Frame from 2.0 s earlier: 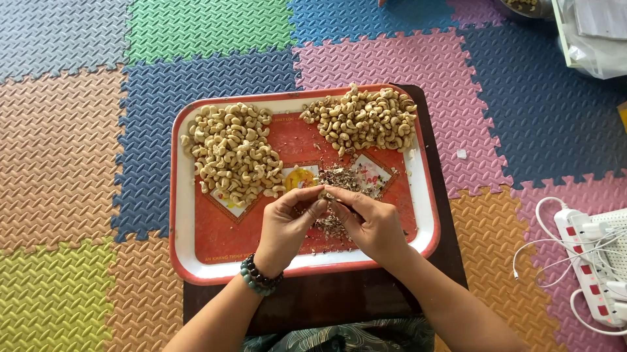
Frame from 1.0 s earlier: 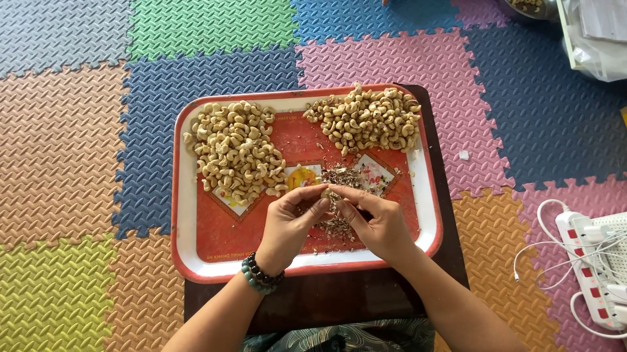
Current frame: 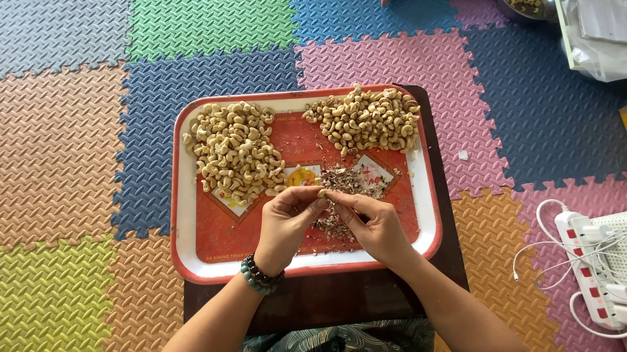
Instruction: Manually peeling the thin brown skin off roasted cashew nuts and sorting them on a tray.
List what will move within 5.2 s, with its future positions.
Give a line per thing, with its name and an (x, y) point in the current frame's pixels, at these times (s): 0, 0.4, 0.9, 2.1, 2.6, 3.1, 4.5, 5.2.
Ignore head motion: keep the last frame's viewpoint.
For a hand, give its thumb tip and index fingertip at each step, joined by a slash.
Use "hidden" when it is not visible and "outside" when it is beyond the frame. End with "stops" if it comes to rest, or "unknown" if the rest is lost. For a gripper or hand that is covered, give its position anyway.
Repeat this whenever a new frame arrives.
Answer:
cashew nut: hidden hidden hidden hidden hidden (348, 181) (327, 196) (325, 192)
small dark peeling knife: (361, 216) (358, 212) (356, 207) (398, 173) (463, 195) (385, 188) (411, 225) (365, 208)
left hand: (322, 202)/(321, 190) (321, 202)/(321, 193) (314, 193)/(320, 182) (282, 175)/(280, 156) (299, 183)/(300, 163) (327, 202)/(323, 172) (322, 203)/(326, 184) (317, 198)/(322, 182)
right hand: (331, 204)/(322, 190) (338, 205)/(327, 195) (334, 203)/(326, 183) (387, 168)/(384, 146) (405, 152)/(409, 120) (357, 185)/(369, 149) (339, 200)/(327, 192) (342, 200)/(333, 185)

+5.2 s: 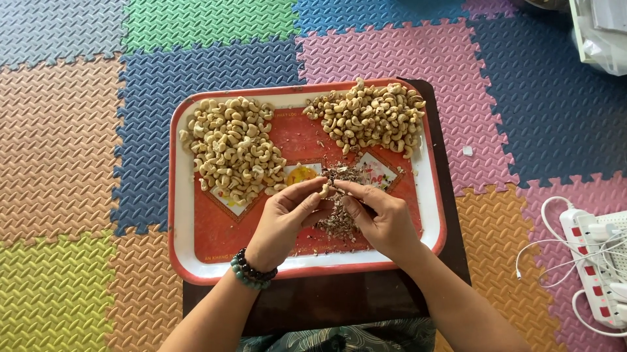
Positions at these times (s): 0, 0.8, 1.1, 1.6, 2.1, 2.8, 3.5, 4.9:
small dark peeling knife: (365, 206) (412, 228) (361, 208) (363, 206) (359, 205) (361, 201) (357, 213) (360, 207)

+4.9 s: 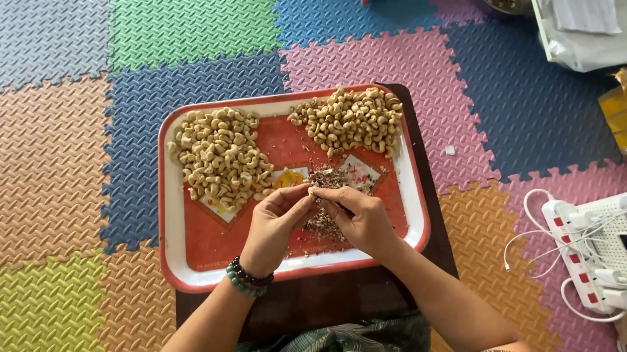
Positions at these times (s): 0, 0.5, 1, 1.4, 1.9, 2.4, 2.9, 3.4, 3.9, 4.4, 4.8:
small dark peeling knife: (346, 210) (346, 212) (346, 212) (347, 206) (391, 228) (344, 212) (347, 209) (342, 214) (344, 214) stops

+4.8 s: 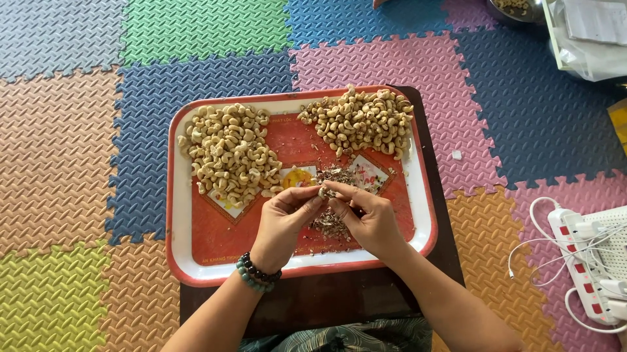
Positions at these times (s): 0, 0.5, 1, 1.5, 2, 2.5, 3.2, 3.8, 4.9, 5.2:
small dark peeling knife: (356, 208) (356, 208) (354, 210) (354, 211) (356, 211) (351, 213) (358, 205) (352, 209) (406, 224) (362, 204)
right hand: (329, 201)/(323, 182) (329, 201)/(324, 186) (329, 205)/(326, 184) (327, 205)/(323, 184) (327, 198)/(322, 186) (327, 201)/(319, 184) (338, 196)/(333, 171) (324, 201)/(319, 179) (333, 201)/(320, 184) (337, 194)/(328, 182)

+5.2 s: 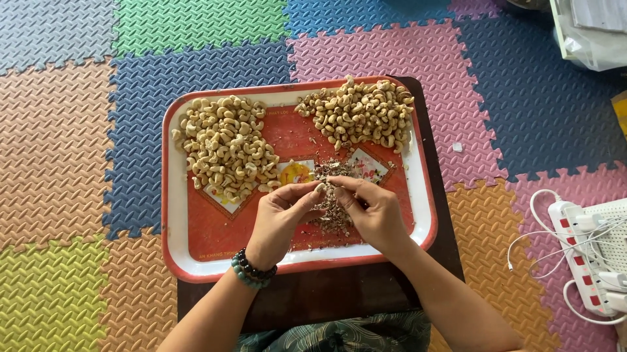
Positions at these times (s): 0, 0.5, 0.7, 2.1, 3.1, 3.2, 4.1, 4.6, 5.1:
small dark peeling knife: (361, 200) (354, 206) (354, 206) (350, 206) (354, 208) (355, 206) (353, 211) stops
right hand: (334, 191)/(325, 178) (325, 197)/(320, 178) (323, 198)/(319, 179) (326, 197)/(317, 181) (331, 199)/(318, 190) (333, 199)/(320, 189) (327, 203)/(318, 192) (328, 197)/(319, 184) (325, 201)/(317, 184)

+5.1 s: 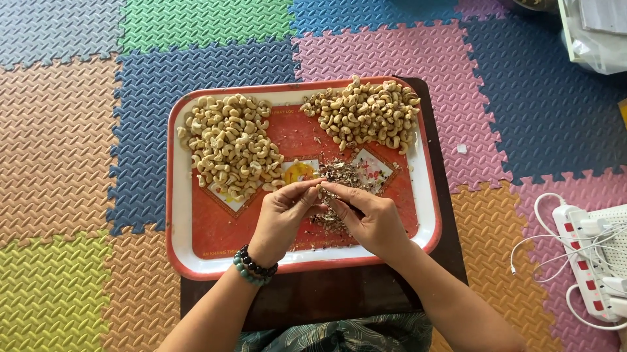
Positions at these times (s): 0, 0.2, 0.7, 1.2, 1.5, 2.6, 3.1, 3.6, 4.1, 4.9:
small dark peeling knife: (357, 211) (406, 227) (358, 210) (408, 227) (360, 210) (358, 206) (406, 229) (362, 206) (407, 231) (380, 159)
left hand: (313, 191)/(320, 181) (313, 190)/(322, 183) (312, 187)/(324, 184) (313, 190)/(324, 184) (313, 187)/(324, 180) (316, 190)/(316, 179) (320, 195)/(318, 187) (313, 188)/(316, 180) (322, 196)/(317, 189) (279, 168)/(276, 162)
right hand: (328, 200)/(321, 184) (330, 201)/(320, 186) (334, 198)/(323, 187) (334, 199)/(321, 187) (337, 199)/(325, 185) (331, 199)/(323, 179) (334, 198)/(321, 183) (335, 199)/(323, 188) (333, 196)/(322, 182) (368, 157)/(371, 126)

